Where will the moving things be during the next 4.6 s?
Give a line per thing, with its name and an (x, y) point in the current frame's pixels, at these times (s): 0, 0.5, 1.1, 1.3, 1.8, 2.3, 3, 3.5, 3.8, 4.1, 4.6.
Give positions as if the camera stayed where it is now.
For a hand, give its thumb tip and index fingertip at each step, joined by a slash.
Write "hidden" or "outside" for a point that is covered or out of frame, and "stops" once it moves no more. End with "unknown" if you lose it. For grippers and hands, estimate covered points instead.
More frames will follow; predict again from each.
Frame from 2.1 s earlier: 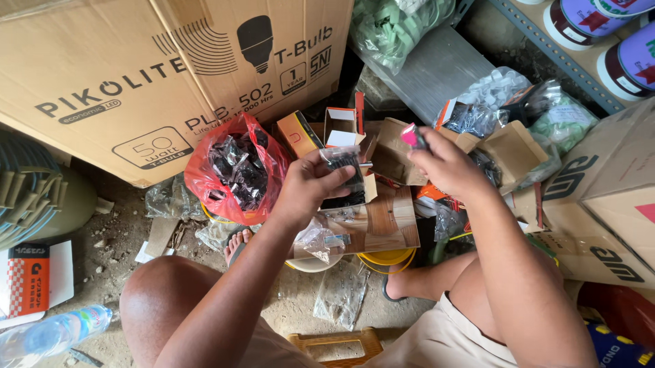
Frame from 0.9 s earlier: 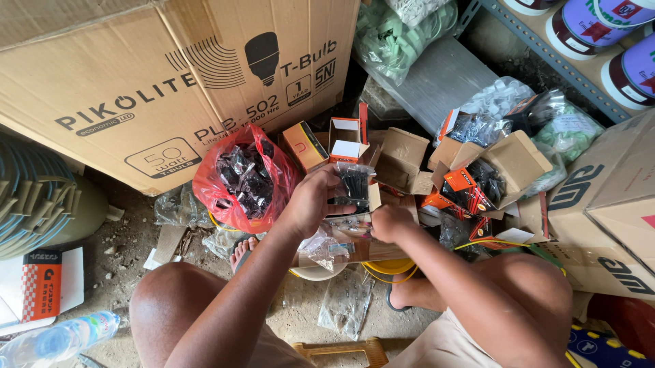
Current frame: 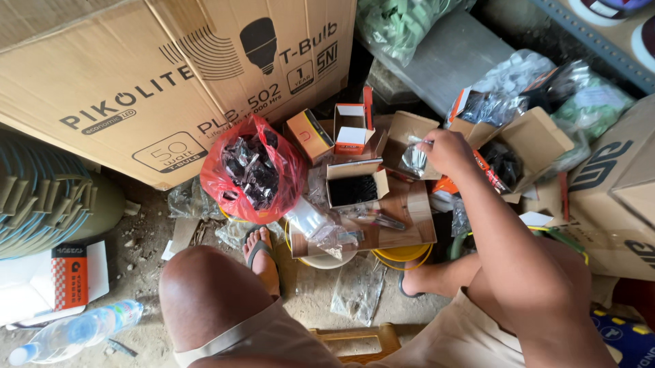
small filled packet of black screws: (414, 156) (400, 165) stops
right hand: (420, 145)/(423, 143) (414, 147)/(419, 142) (363, 211)/(365, 214) (347, 244)/(351, 250) (322, 224)/(324, 226) (289, 184)/(290, 174) (294, 184)/(302, 176) (308, 208)/(308, 207) (305, 231)/(307, 214) (307, 226)/(310, 216) (317, 206)/(317, 205)

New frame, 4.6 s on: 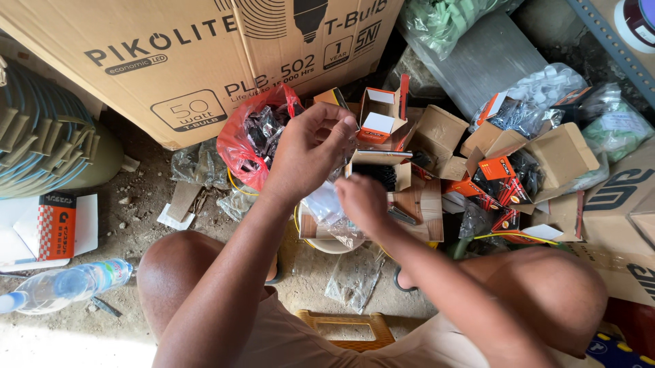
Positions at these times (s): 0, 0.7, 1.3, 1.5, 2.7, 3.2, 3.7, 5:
small clear plastic bag: (342, 176) (387, 155) (385, 159) (385, 162) (358, 150) (356, 156) hidden hidden
yellow cardboard screw box: (380, 172) (380, 172) (380, 172) (380, 172) (378, 169) (406, 180) (375, 164) (385, 168)
pile of black screws: (377, 177) (377, 177) (377, 177) (377, 177) (381, 173) (418, 186) (394, 180) hidden
left hand: (352, 121)/(354, 120) (402, 133)/(398, 135) (398, 131)/(393, 132) (396, 130)/(391, 131) (352, 141)/(359, 140) (354, 152)/(346, 161) (366, 158)/(349, 173) (381, 177)/(361, 151)
right hand: (340, 190)/(339, 188) (388, 156)/(387, 149) (386, 160)/(384, 156) (405, 151)/(401, 148) (387, 154)/(385, 153) (415, 159)/(403, 151) (396, 171)/(380, 161) (396, 195)/(392, 186)

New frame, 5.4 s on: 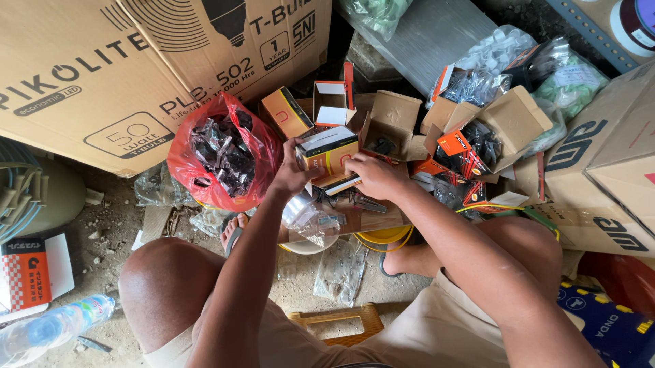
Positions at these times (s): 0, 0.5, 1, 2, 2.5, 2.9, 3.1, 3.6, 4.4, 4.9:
small clear plastic bag: hidden hidden hidden (242, 126) (277, 111) (289, 114) (290, 118) (303, 134) (314, 133) (327, 125)
yellow cardboard screw box: (330, 157) (326, 150) (316, 132) (305, 96) (296, 92) stops
pinch of black screws: hidden hidden hidden hidden hidden hidden (389, 187) (382, 165) (363, 101) (369, 89)
left hand: (330, 170)/(310, 143) (326, 163)/(304, 130) (311, 131)/(286, 118) (233, 116)/(237, 125) (281, 111)/(281, 116) (298, 115)/(297, 121) (291, 118)/(294, 122) (312, 125)/(311, 130) (317, 120)/(324, 126) (329, 118)/(331, 125)
right hand: (356, 185)/(350, 175) (355, 178)/(348, 167) (354, 152)/(342, 136) (337, 89)/(341, 93) (333, 83)/(339, 88) (391, 171)/(393, 177) (395, 172)/(392, 174) (381, 177)/(387, 180) (377, 100)/(369, 95) (381, 92)/(380, 85)

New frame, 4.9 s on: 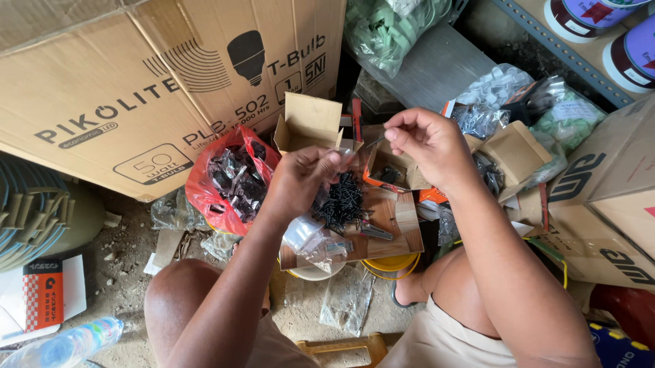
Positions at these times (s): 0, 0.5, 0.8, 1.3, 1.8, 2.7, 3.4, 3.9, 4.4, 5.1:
small clear plastic bag: (339, 164) (348, 166) (347, 170) (343, 175) (332, 187) (333, 170) (323, 161) (314, 155) (326, 167) (322, 170)
pinch of black screws: (378, 131) (358, 158) hidden hidden hidden hidden hidden hidden hidden hidden
pinch of black screws: hidden hidden hidden hidden hidden hidden (341, 187) (354, 148) (331, 163) hidden
left hand: (341, 158)/(342, 163) (359, 173)/(352, 165) (359, 172)/(352, 165) (350, 176)/(347, 175) (327, 172)/(339, 176) (322, 159)/(329, 162) (308, 150)/(314, 155) (301, 144)/(308, 148) (317, 154)/(325, 160) (314, 154)/(321, 159)
right hand: (388, 133)/(388, 127) (369, 151)/(369, 137) (359, 159)/(362, 163) (353, 183)/(354, 176) (347, 184)/(345, 190) (342, 193)/(351, 188) (339, 192)/(337, 187) (364, 150)/(366, 140) (339, 165)/(341, 161) (337, 176)/(334, 173)

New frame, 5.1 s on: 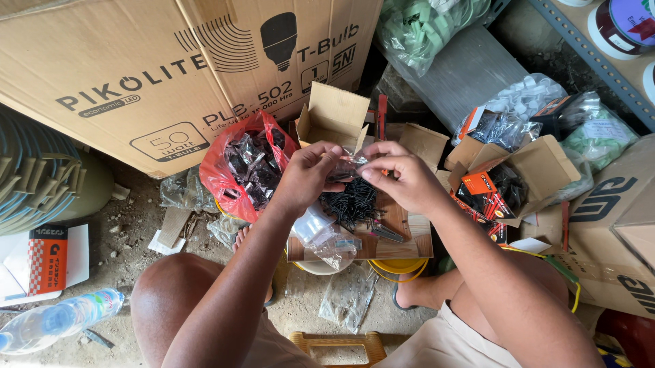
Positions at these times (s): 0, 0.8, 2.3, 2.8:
pinch of black screws: hidden hidden (379, 155) (360, 159)
left hand: (340, 149)/(347, 155) (333, 143)/(343, 147) (328, 140)/(338, 144) (342, 148)/(352, 152)
right hand: (362, 174)/(358, 171) (364, 206)/(361, 190) (394, 159)/(388, 149) (379, 168)/(371, 162)

